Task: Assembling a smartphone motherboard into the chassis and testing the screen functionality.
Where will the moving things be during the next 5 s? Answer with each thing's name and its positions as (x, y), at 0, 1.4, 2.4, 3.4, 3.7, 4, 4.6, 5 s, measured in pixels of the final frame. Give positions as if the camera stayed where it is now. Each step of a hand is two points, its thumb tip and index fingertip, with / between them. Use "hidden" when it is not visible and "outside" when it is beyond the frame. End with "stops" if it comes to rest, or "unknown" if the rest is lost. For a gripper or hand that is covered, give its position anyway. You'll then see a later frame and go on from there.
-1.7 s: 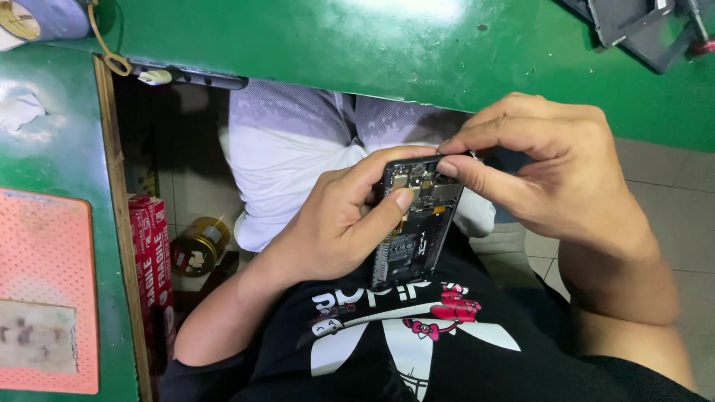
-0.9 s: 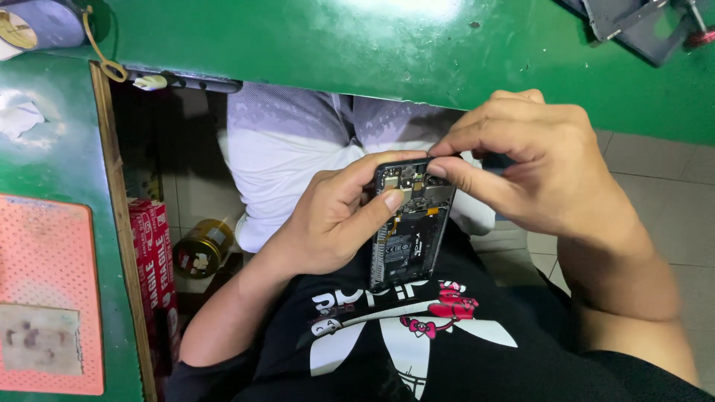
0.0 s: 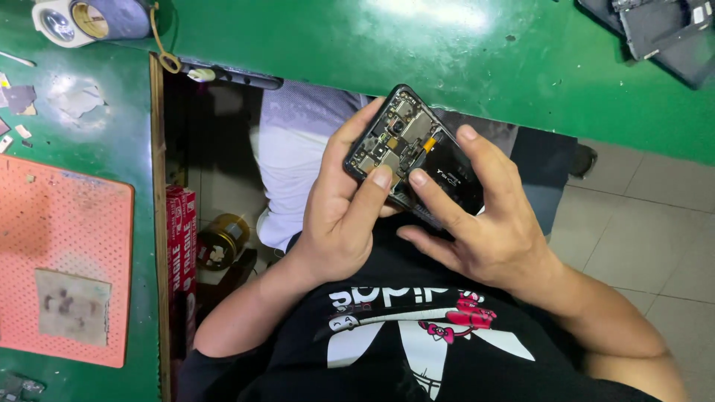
black POCO smartphone with exposed motherboard: (420, 165) (420, 217) outside outside outside outside outside outside
left hand: (384, 171)/(376, 107) (393, 246)/(399, 226) unknown
right hand: (403, 227)/(421, 178) (431, 264)/(410, 220) outside outside outside outside outside outside

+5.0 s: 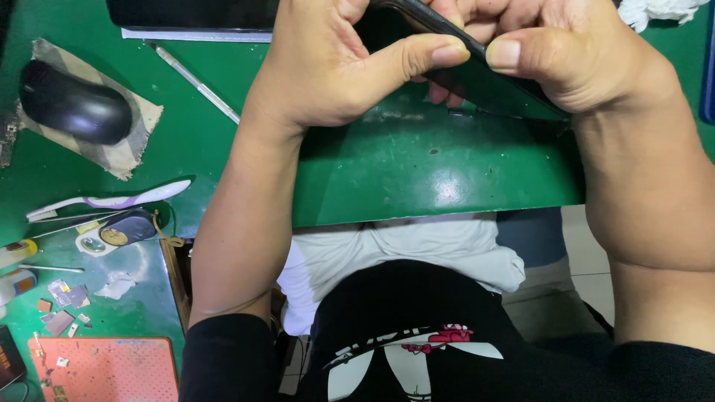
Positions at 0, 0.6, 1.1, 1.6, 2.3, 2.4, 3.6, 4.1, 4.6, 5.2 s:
black POCO smartphone with exposed motherboard: (474, 67) (474, 68) (449, 45) (387, 4) outside outside hidden hidden outside (342, 2)
silver precision knife: (195, 83) (195, 83) (195, 83) (195, 83) (195, 83) (195, 83) (191, 88) (105, 182) (105, 169) (105, 169)
left hand: (459, 52)/(452, 32) (461, 49)/(455, 23) (435, 12)/(384, 29) unknown
right hand: (498, 61)/(436, 39) (500, 61)/(436, 31) (539, 37)/(464, 5) (468, 7)/(460, 2) (470, 10)/outside (469, 14)/outside (270, 151)/(269, 135) (125, 191)/(101, 166) (237, 43)/outside (380, 133)/(402, 26)

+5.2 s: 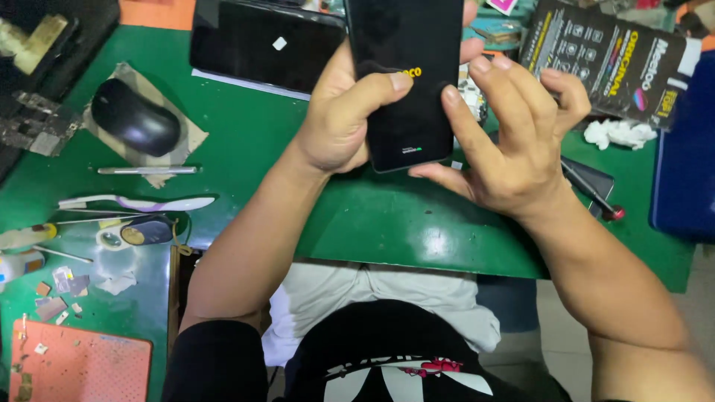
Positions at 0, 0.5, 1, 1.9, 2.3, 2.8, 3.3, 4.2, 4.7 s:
black POCO smartphone with exposed motherboard: (407, 69) (419, 52) (427, 46) (427, 33) (427, 27) (432, 28) (431, 40) stops
left hand: (414, 82)/(436, 18) (407, 61)/(421, 0) (416, 56)/outside (430, 52)/outside (428, 49)/outside (427, 45)/outside (430, 59)/(483, 0) (424, 69)/outside (426, 68)/(475, 1)
right hand: (414, 175)/(449, 95) outside unknown

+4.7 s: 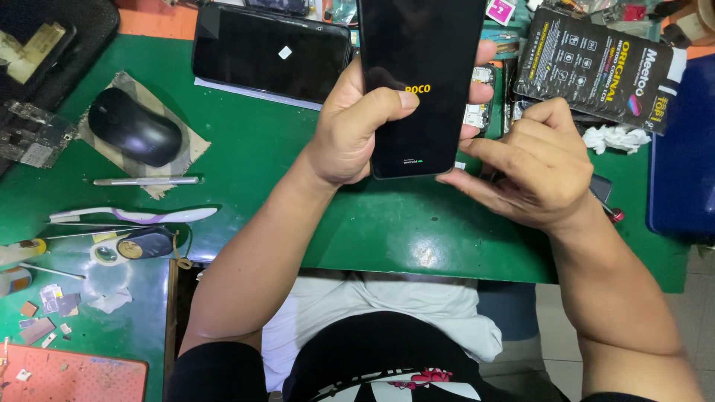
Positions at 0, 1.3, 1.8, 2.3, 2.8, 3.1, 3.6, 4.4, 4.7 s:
left hand: (417, 101)/(459, 43) (426, 94)/(462, 43) (428, 93)/(464, 46) (431, 92)/(464, 49) (429, 97)/(461, 48) (429, 97)/(463, 51) (430, 100)/(464, 51) (429, 98)/(466, 50) (430, 95)/(472, 54)

